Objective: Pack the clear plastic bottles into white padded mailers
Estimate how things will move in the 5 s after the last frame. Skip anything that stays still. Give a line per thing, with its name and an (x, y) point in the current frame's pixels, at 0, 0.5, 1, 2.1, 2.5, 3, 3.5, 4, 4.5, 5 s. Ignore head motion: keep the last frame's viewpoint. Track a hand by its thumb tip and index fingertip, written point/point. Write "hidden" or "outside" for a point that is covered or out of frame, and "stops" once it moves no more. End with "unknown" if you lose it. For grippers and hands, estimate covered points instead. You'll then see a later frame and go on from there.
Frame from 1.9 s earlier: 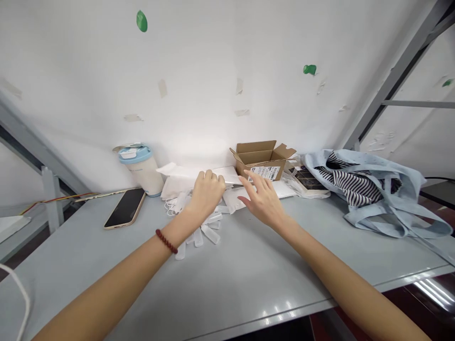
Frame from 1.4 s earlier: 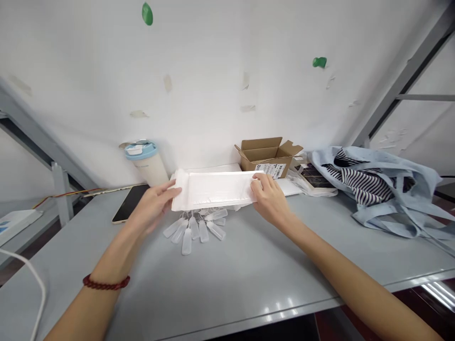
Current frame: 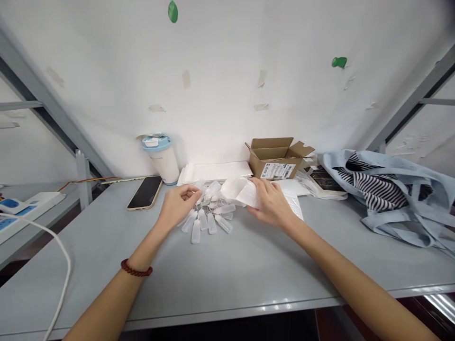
white padded mailer: (262, 197) (266, 199) (266, 202) (266, 198) (267, 198) (266, 200) (257, 207) (263, 190) (261, 198) (265, 199)
small clear plastic bottle: hidden (210, 188) (220, 195) hidden hidden hidden hidden hidden hidden hidden
small clear plastic bottle: hidden hidden hidden (225, 209) (226, 209) (225, 203) (226, 198) hidden hidden hidden
left hand: (204, 191)/(201, 196) (199, 190)/(199, 198) (210, 196)/(210, 203) (212, 207)/(207, 212) (213, 213)/(212, 218) (208, 203)/(205, 213) (217, 200)/(223, 199) (211, 200)/(211, 203) (213, 206)/(210, 213) (195, 188)/(195, 195)
right hand: (251, 204)/(248, 182) (254, 202)/(249, 184) (254, 205)/(247, 188) (255, 199)/(251, 180) (254, 200)/(251, 182) (255, 201)/(249, 182) (245, 211)/(238, 193) (257, 194)/(259, 174) (250, 202)/(248, 183) (253, 203)/(248, 184)

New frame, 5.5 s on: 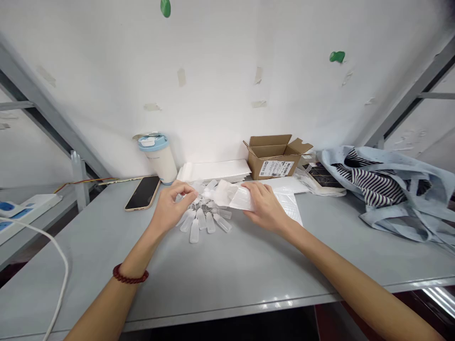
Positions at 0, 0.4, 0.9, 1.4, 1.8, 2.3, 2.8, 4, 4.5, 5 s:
white padded mailer: (257, 202) (254, 210) (248, 212) (247, 209) (252, 209) (259, 211) (262, 204) (274, 185) stops
small clear plastic bottle: (209, 189) (225, 204) hidden hidden hidden hidden hidden hidden hidden hidden
left hand: (196, 192)/(194, 200) (219, 206)/(222, 211) (218, 220)/(211, 229) (214, 204)/(206, 215) (216, 197)/(213, 216) (222, 212)/(232, 208) (226, 213)/(227, 218) (242, 191)/(239, 183) (224, 177)/(222, 171) (218, 170)/(222, 173)
right hand: (247, 207)/(240, 189) (241, 219)/(230, 200) (243, 223)/(226, 204) (239, 215)/(230, 189) (243, 210)/(228, 201) (244, 208)/(231, 203) (246, 206)/(240, 212) (274, 192)/(259, 187) (274, 194)/(254, 187) (271, 195)/(254, 187)

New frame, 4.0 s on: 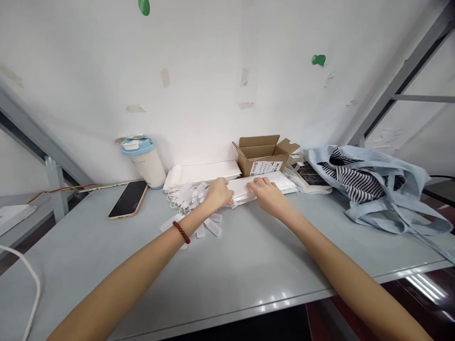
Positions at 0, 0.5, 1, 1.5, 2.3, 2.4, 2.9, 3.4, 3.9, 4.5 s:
white padded mailer: (203, 172) (204, 171) (204, 171) (201, 181) (237, 201) (239, 204) (251, 193) (255, 192) (254, 197) (248, 201)
left hand: (232, 193)/(230, 185) (214, 179)/(212, 173) (208, 172)/(212, 175) (215, 194)/(218, 194) (209, 216)/(213, 207) (216, 217)/(218, 215) (198, 202)/(197, 210) (212, 233)/(217, 236) (190, 192)/(190, 192) (191, 193)/(191, 192)
right hand: (264, 192)/(250, 188) (264, 194)/(244, 188) (261, 196)/(245, 188) (243, 191)/(231, 182) (232, 218)/(227, 182) (230, 219)/(226, 185) (245, 198)/(240, 181) (247, 197)/(242, 182) (245, 201)/(239, 187) (240, 206)/(234, 192)

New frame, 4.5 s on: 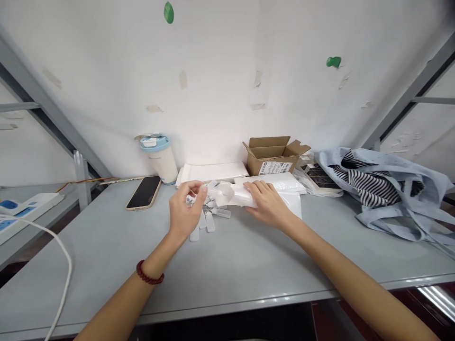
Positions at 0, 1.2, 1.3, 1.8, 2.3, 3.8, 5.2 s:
white padded mailer: (258, 199) (270, 188) (269, 188) (269, 189) (256, 199) (269, 188) (265, 193)
left hand: (205, 188)/(204, 188) (228, 205)/(229, 199) (226, 205)/(227, 200) (219, 203)/(218, 200) (220, 198)/(223, 194) (215, 202)/(221, 200) (195, 181)/(198, 179)
right hand: (249, 204)/(244, 190) (259, 191)/(256, 178) (258, 191)/(255, 178) (259, 192)/(256, 179) (247, 206)/(241, 191) (260, 191)/(257, 178) (256, 195)/(251, 183)

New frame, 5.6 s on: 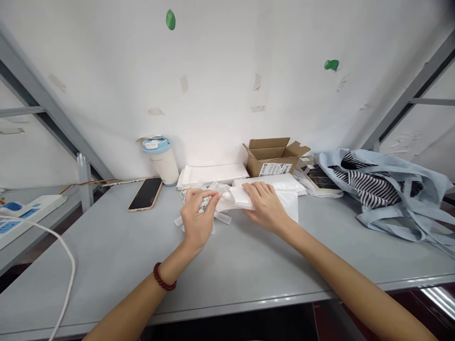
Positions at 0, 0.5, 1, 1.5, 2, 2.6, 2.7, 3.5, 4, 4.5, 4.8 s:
white padded mailer: (257, 201) (256, 201) (257, 201) (248, 203) (262, 205) (274, 209) (277, 202) (272, 182) stops
left hand: (218, 194)/(218, 194) (231, 207)/(239, 206) (230, 211)/(227, 205) (217, 195)/(212, 205) (222, 210)/(234, 203) (225, 206)/(234, 208) (229, 202)/(231, 205) (234, 185)/(233, 179) (222, 178)/(222, 176) (216, 166)/(219, 170) (228, 181)/(233, 179)
right hand: (247, 204)/(243, 190) (247, 205)/(242, 190) (247, 205)/(243, 189) (248, 209)/(233, 188) (252, 201)/(239, 202) (252, 203)/(241, 208) (251, 199)/(243, 199) (272, 189)/(259, 187) (260, 193)/(257, 185) (250, 199)/(254, 180) (251, 191)/(251, 174)

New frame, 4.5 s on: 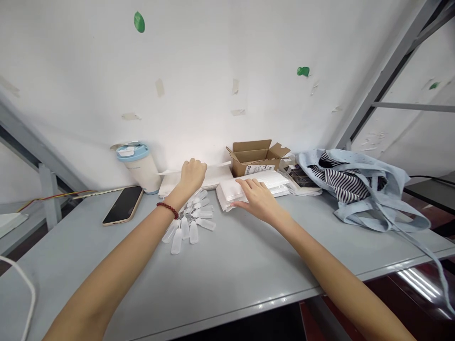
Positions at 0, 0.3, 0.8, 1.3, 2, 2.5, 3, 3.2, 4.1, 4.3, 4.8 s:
white padded mailer: (196, 170) (196, 178) (208, 188) (242, 222) (240, 212) (242, 210) (244, 210) (242, 212) (242, 217) (242, 215) (244, 212)
small clear plastic bottle: hidden hidden hidden hidden hidden (192, 189) (193, 191) (196, 203) hidden hidden hidden
left hand: (198, 171)/(203, 175) (210, 186)/(215, 184) (174, 191)/(176, 199) (206, 218)/(209, 221) (186, 205)/(183, 204) (178, 196)/(177, 201) (173, 199)/(171, 208) (184, 202)/(183, 210) (206, 213)/(209, 217) (189, 201)/(191, 204) (186, 203)/(188, 206)
right hand: (234, 203)/(236, 184) (233, 195)/(233, 178) (247, 189)/(233, 178) (220, 241)/(210, 202) (234, 218)/(225, 206) (235, 216)/(227, 205) (235, 214)/(227, 203) (235, 216)/(226, 205) (230, 221)/(222, 210) (232, 219)/(224, 207) (233, 216)/(226, 203)

